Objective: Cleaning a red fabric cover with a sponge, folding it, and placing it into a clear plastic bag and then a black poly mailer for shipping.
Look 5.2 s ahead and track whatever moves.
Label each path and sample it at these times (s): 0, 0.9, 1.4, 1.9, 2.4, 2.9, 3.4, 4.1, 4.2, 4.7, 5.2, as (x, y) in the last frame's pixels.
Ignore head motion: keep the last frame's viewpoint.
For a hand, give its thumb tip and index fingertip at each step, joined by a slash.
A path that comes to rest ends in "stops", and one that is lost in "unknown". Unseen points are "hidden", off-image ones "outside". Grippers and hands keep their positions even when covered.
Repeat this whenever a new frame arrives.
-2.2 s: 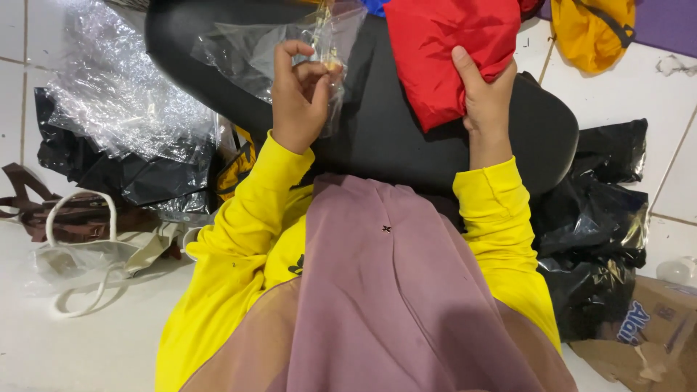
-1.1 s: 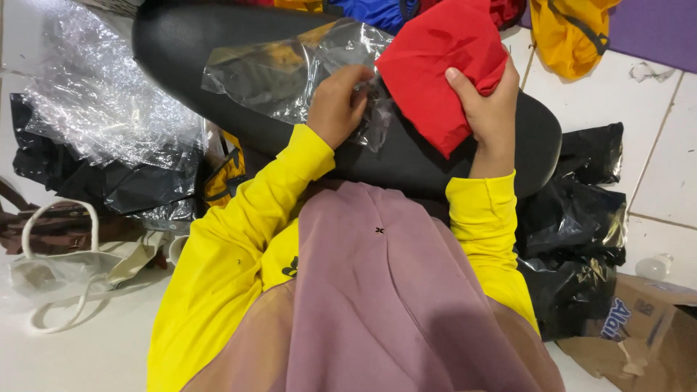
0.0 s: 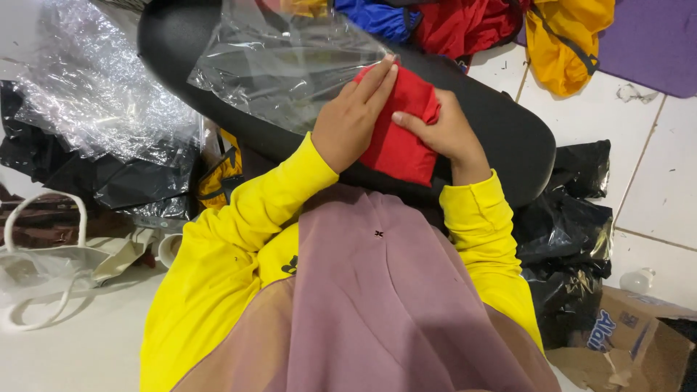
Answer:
red fabric cover: (397, 123) (411, 136) (379, 92) (375, 72) (362, 56) (352, 53) (370, 61) (400, 24) (411, 3) (396, 96) (401, 118)
clear plastic bag: (292, 68) (366, 68) (357, 71) (364, 67) (362, 67) (351, 60) (378, 66) (414, 5) (432, 1) (394, 108) (399, 130)
left hand: (372, 104)/(396, 71) (379, 199)/(398, 134) (386, 196)/(404, 131) (383, 188)/(397, 143) (384, 172)/(400, 152) (356, 150)/(368, 143) (337, 47)/(357, 38) outside outside (321, 186)/(341, 130) (356, 180)/(364, 173)
right hand: (397, 110)/(402, 96) (430, 180)/(457, 146) (408, 141)/(412, 138) (391, 150)/(388, 142) (397, 127)/(406, 98) (397, 139)/(394, 114) (374, 102)/(395, 90) (490, 26)/(507, 24) (498, 58)/(515, 55) (399, 198)/(409, 200) (405, 226)/(414, 225)

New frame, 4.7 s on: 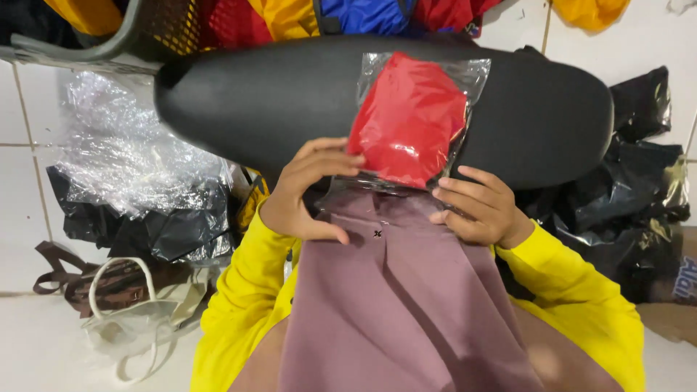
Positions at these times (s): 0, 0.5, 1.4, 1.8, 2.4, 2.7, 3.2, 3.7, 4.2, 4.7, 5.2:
red fabric cover: (408, 120) (416, 133) (411, 145) (406, 139) (408, 145) (407, 145) (410, 135) (420, 133) (406, 146) (399, 149) (396, 146)
clear plastic bag: (408, 133) (417, 146) (412, 142) (407, 135) (408, 145) (409, 142) (405, 117) (415, 118) (408, 146) (402, 151) (401, 146)
left hand: (353, 236)/(360, 173) (385, 208)/(391, 200) (373, 142)/(371, 160) (366, 125)/(362, 153) (386, 204)/(391, 170) (382, 182)/(386, 170) (428, 171)/(432, 139) (412, 150)/(421, 115) (393, 151)/(369, 112) (384, 197)/(382, 190) (378, 168)/(369, 176)
right hand: (432, 216)/(443, 217) (444, 243)/(454, 240) (463, 128)/(475, 144) (448, 113)/(461, 117) (447, 179)/(443, 169) (450, 146)/(447, 136) (442, 117)/(453, 102) (444, 103)/(479, 73) (446, 151)/(452, 140) (437, 182)/(438, 182) (433, 158)/(456, 154)

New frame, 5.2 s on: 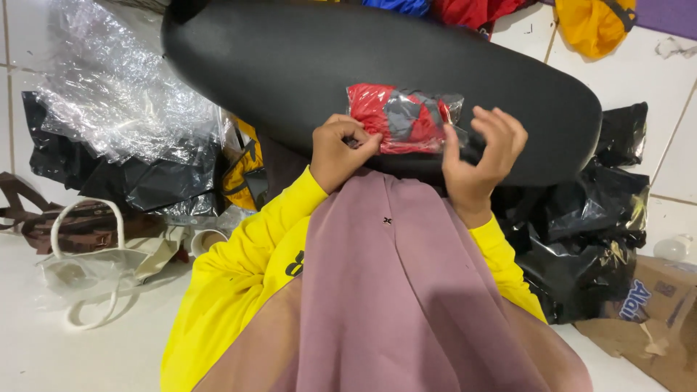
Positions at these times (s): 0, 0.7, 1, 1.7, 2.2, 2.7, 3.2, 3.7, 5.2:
red fabric cover: (399, 119) (400, 108) (400, 108) (400, 108) (400, 108) (400, 108) (400, 108) (400, 108) (467, 106)
clear plastic bag: (404, 119) (405, 110) (405, 110) (405, 110) (405, 110) (405, 110) (405, 110) (405, 110) (479, 113)
black poly mailer: hidden hidden hidden hidden (161, 165) (177, 157) (176, 131) (346, 81) (357, 28)
left hand: (378, 136)/(368, 142) (168, 116)/(153, 118) (195, 163)/(171, 163) (197, 162)/(194, 160) (188, 162)/(180, 156) (223, 170)/(216, 170) (134, 107)/(140, 113) (352, 130)/(335, 117) (318, 18)/outside
right hand: (437, 129)/(459, 126) (373, 145)/(373, 108) (373, 148)/(372, 108) (373, 147)/(372, 109) (374, 147)/(374, 108) (376, 148)/(375, 110) (377, 147)/(376, 114) (380, 150)/(387, 124) (478, 123)/(477, 87)

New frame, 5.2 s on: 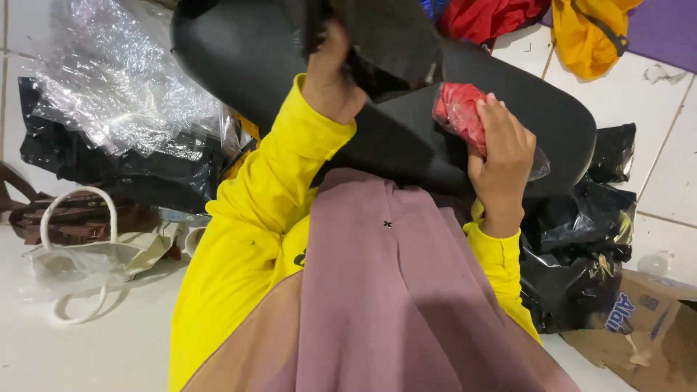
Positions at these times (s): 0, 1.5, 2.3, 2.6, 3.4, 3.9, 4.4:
red fabric cover: (470, 120) (471, 126) (446, 122) (425, 129) (365, 164) (380, 158) (397, 153)
clear plastic bag: (481, 127) (480, 131) (451, 124) (428, 124) (366, 161) (383, 158) (399, 157)
black poly mailer: (376, 41) (412, 29) (301, 74) (301, 70) (310, 60) (309, 60) (332, 60)
left hand: (340, 31)/outside (376, 6)/(375, 6) (306, 126)/(298, 114) (302, 115)/(313, 95) (324, 102)/(326, 98) (343, 130)/(359, 115) (350, 139)/(370, 121)
right hand: (480, 136)/(481, 103) (465, 139)/(466, 110) (449, 137)/(465, 104) (441, 128)/(441, 106) (375, 151)/(359, 110) (373, 138)/(363, 126) (399, 121)/(392, 119)

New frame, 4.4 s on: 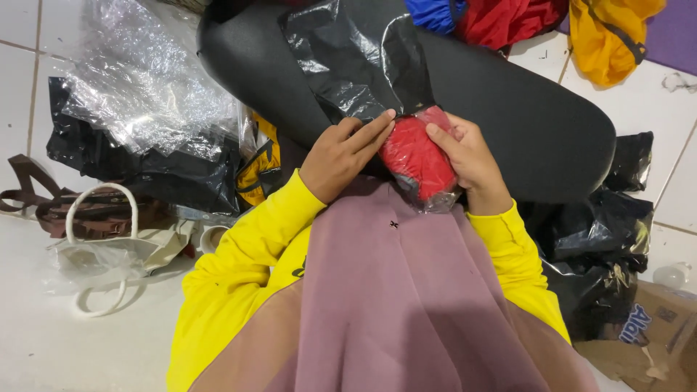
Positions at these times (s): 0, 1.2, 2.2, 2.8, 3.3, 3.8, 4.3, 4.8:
red fabric cover: (419, 156) (435, 118) (438, 158) (431, 180) (469, 162) hidden hidden hidden
clear plastic bag: (421, 159) (446, 119) (456, 155) (448, 175) (479, 161) (478, 120) (477, 124) (475, 129)
black poly mailer: (359, 63) (327, 91) (350, 136) (375, 88) (409, 106) (396, 80) (393, 68) (394, 72)
left hand: (374, 140)/(394, 123) (392, 166)/(420, 146) (448, 180)/(458, 130) (490, 129)/(488, 132) (434, 183)/(447, 134) (447, 163)/(466, 100) (437, 171)/(455, 142) (424, 147)/(438, 138)
right hand: (422, 124)/(415, 122) (451, 127)/(438, 115) (448, 158)/(448, 124) (447, 168)/(438, 175) (494, 171)/(513, 157) (434, 157)/(432, 155) (417, 129)/(422, 116) (492, 129)/(474, 116)

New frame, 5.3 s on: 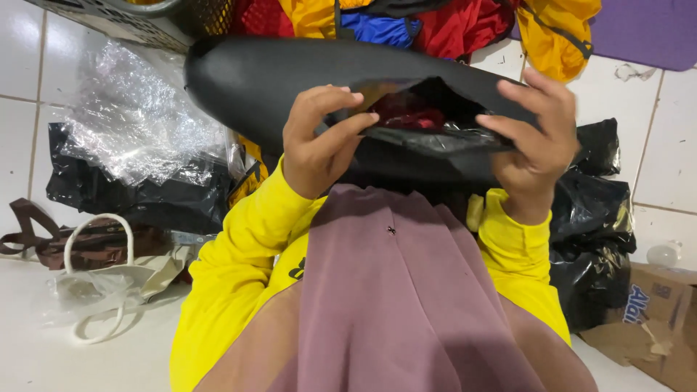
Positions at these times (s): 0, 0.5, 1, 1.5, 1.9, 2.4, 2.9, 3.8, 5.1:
black poly mailer: (425, 125) (457, 62) (413, 120) (424, 133) (420, 133) (424, 125) (421, 121) (410, 115) (437, 91)
left hand: (362, 117)/(372, 117) (400, 42)/(413, 24) (354, 172)/(356, 168) (390, 179)/(405, 175) (381, 176)/(384, 173) (384, 139)/(385, 154) (374, 129)/(375, 125) (386, 110)/(391, 80) (384, 115)/(383, 71)
right hand: (512, 135)/(481, 114) (562, 40)/(544, 45) (450, 188)/(435, 187) (453, 175)/(448, 190) (468, 164)/(460, 162) (466, 132)/(471, 130) (372, 154)/(378, 103) (384, 170)/(392, 98) (419, 119)/(440, 100)

